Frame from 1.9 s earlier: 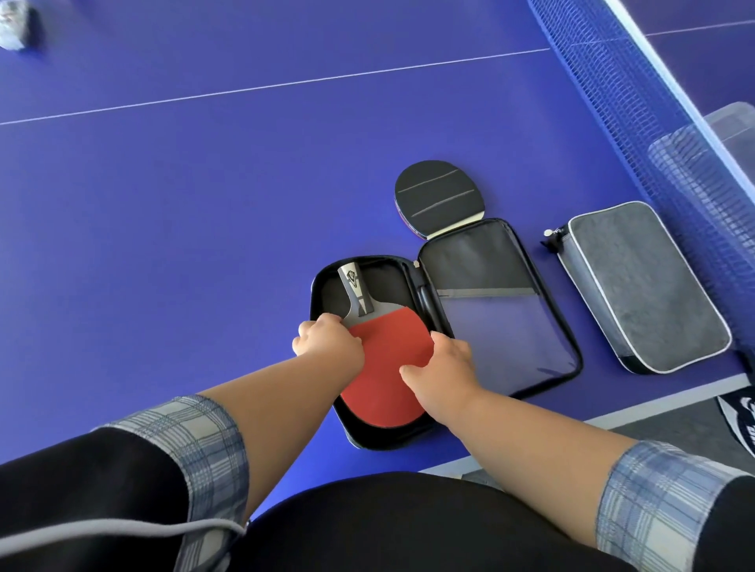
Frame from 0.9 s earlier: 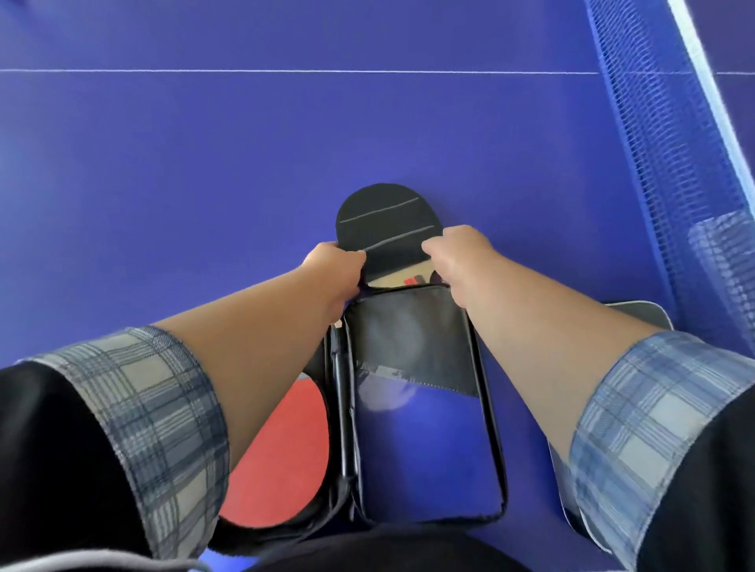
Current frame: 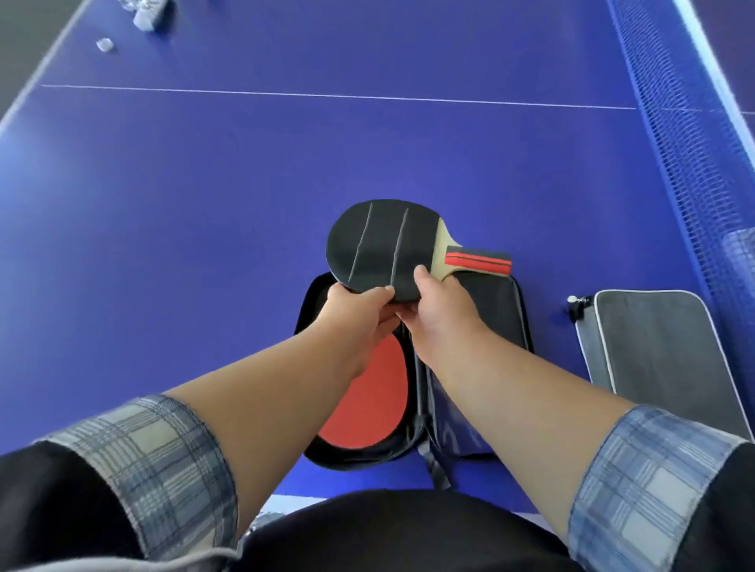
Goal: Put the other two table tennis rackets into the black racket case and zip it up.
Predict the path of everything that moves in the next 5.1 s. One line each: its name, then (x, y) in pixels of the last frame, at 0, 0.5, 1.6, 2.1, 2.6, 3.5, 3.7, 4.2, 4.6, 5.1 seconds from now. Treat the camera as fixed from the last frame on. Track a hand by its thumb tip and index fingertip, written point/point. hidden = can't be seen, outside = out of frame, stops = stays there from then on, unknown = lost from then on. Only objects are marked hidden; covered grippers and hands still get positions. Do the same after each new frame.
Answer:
black table tennis racket with red-striped handle: (399, 250) (375, 352) (352, 365) (358, 359) (365, 362) hidden hidden hidden hidden hidden
black racket case with white logo: (419, 383) (419, 383) (419, 383) (413, 369) (427, 361) (345, 364) (343, 365) (348, 372) (350, 371) (355, 369)
left hand: (389, 290)/(380, 279) (328, 376)/(327, 360) (320, 395)/(309, 378) (382, 399)/(378, 351) (548, 371)/(515, 343) (283, 361)/(292, 329) (282, 371)/(282, 335) (378, 356)/(364, 308) (376, 365)/(368, 318) (375, 366)/(367, 321)
right hand: (415, 269)/(410, 268) (407, 333)/(406, 321) (375, 375)/(402, 328) (501, 389)/(520, 368) (547, 349)/(530, 367) (341, 395)/(348, 346) (340, 407)/(350, 355) (426, 316)/(427, 294) (408, 294)/(417, 305) (361, 254)/(365, 258)

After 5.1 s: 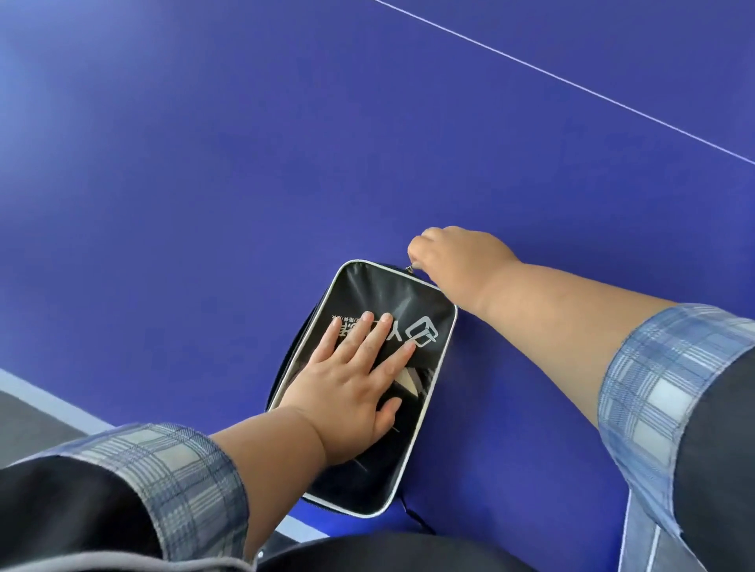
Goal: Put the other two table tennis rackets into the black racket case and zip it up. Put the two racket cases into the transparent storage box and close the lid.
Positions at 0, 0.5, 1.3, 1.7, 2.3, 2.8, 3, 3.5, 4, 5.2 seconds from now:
black racket case with white logo: (368, 384) (374, 380) (352, 387) (368, 378) (366, 373) (362, 380) (357, 384) (341, 365) (332, 373) (364, 364)
left hand: (395, 397)/(404, 340) (395, 396)/(406, 337) (318, 319)/(324, 305) (329, 268)/(336, 268) (283, 351)/(284, 350) (248, 464)/(249, 461) (244, 450)/(246, 448) (206, 398)/(211, 396) (300, 503)/(302, 507) (299, 386)/(285, 336)
right hand: (425, 257)/(428, 264) (353, 244)/(349, 255) (356, 344)/(375, 301) (321, 376)/(357, 325) (327, 370)/(350, 320) (325, 371)/(344, 315) (337, 409)/(324, 354) (310, 373)/(309, 331) (304, 370)/(304, 330) (357, 430)/(360, 421)

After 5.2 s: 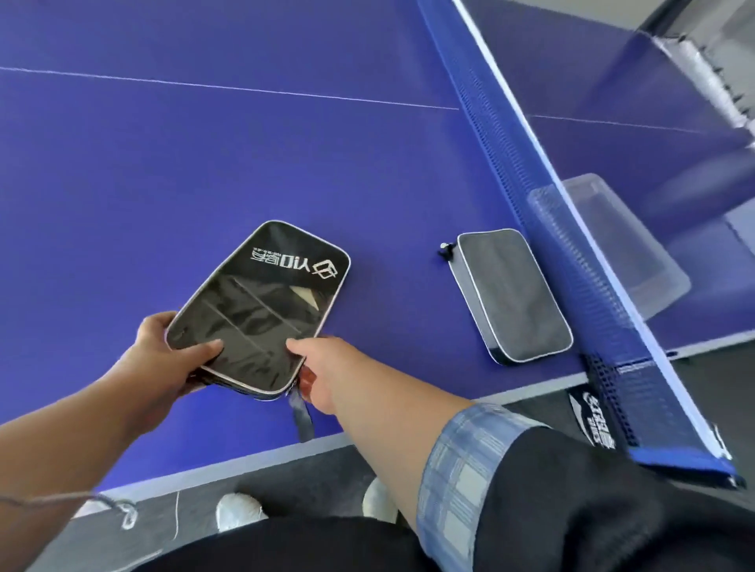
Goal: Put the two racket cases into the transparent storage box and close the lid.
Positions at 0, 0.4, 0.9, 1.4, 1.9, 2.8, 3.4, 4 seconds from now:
black racket case with white logo: (262, 308) (394, 292) (543, 300) (533, 299) (513, 298) outside outside outside
gray racket case with white piping: (510, 295) (510, 295) (510, 295) (510, 295) (484, 304) outside outside outside
left hand: (219, 342)/(186, 320) (337, 282)/(310, 255) (491, 289)/(486, 270) (510, 240)/(510, 227) (507, 229)/(483, 227) outside/(737, 242) outside outside
right hand: (281, 346)/(281, 344) (418, 301)/(411, 301) (618, 338)/(595, 336) (574, 347)/(555, 354) (558, 319)/(542, 327) outside outside outside

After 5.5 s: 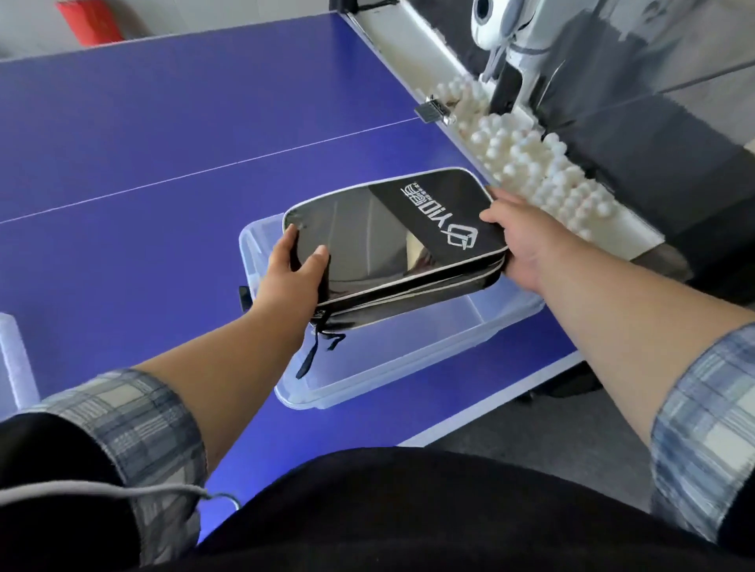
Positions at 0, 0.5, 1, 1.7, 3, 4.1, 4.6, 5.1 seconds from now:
black racket case with white logo: (393, 238) (385, 274) (392, 285) (409, 267) stops
gray racket case with white piping: (410, 302) (402, 328) (406, 340) (363, 365) (363, 365) (363, 365) hidden hidden
transparent storage box lid: (14, 366) (14, 366) (14, 366) (14, 366) outside (247, 264) (337, 271) (336, 280)
left hand: (322, 242)/(294, 221) (329, 292)/(304, 279) (352, 312)/(316, 285) (186, 388)/(159, 355) outside (328, 324)/(343, 318) (507, 263)/(511, 253) (494, 259)/(487, 249)
right hand: (481, 221)/(462, 196) (444, 256)/(428, 249) (431, 267)/(429, 237) (213, 312)/(196, 266) outside (344, 301)/(328, 301) (493, 238)/(491, 241) (479, 256)/(468, 254)

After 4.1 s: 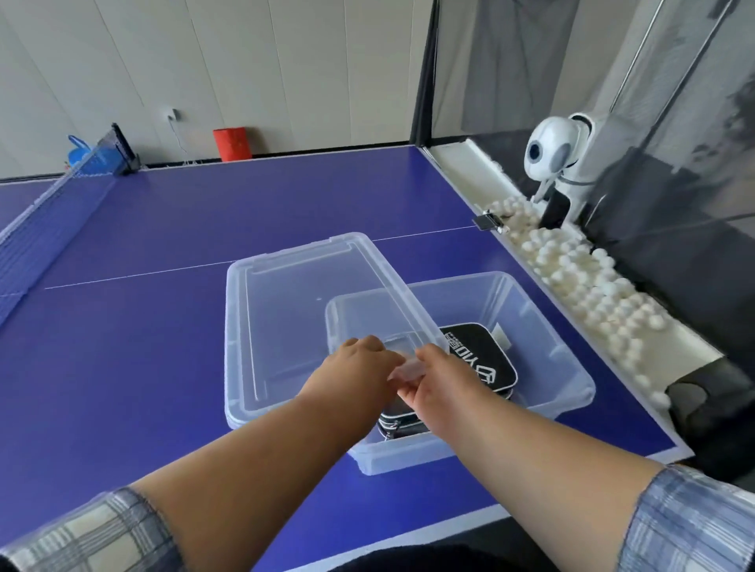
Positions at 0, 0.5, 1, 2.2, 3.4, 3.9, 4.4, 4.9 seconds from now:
transparent storage box lid: (324, 327) (368, 352) (356, 363) (362, 388) (369, 391) (362, 389) (363, 381) (352, 372)
left hand: (395, 377)/(406, 376) (552, 352)/(556, 345) (541, 349)/(535, 340) (574, 339)/(538, 307) (542, 345)/(562, 311) (545, 337)/(549, 322) (551, 332)/(543, 324) (544, 323)/(527, 323)
right hand: (408, 362)/(396, 360) (539, 330)/(538, 332) (527, 345)/(516, 342) (522, 295)/(523, 279) (537, 334)/(542, 333) (538, 342)/(545, 317) (541, 340)/(548, 321) (541, 335)/(538, 329)

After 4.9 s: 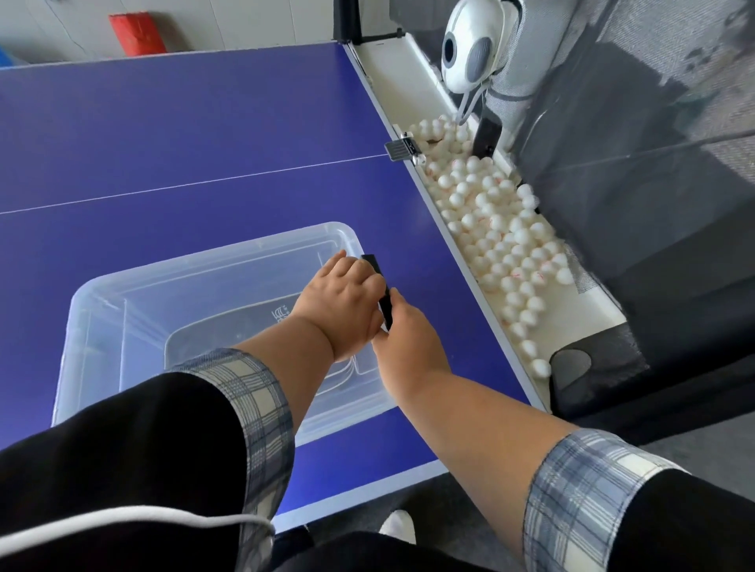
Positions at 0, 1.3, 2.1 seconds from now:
transparent storage box lid: (224, 336) (223, 358) (234, 360)
left hand: (373, 303)/(366, 299) (74, 371)/(80, 362) (116, 362)/(56, 324)
right hand: (376, 316)/(377, 306) (127, 363)/(163, 310) (133, 367)/(167, 310)

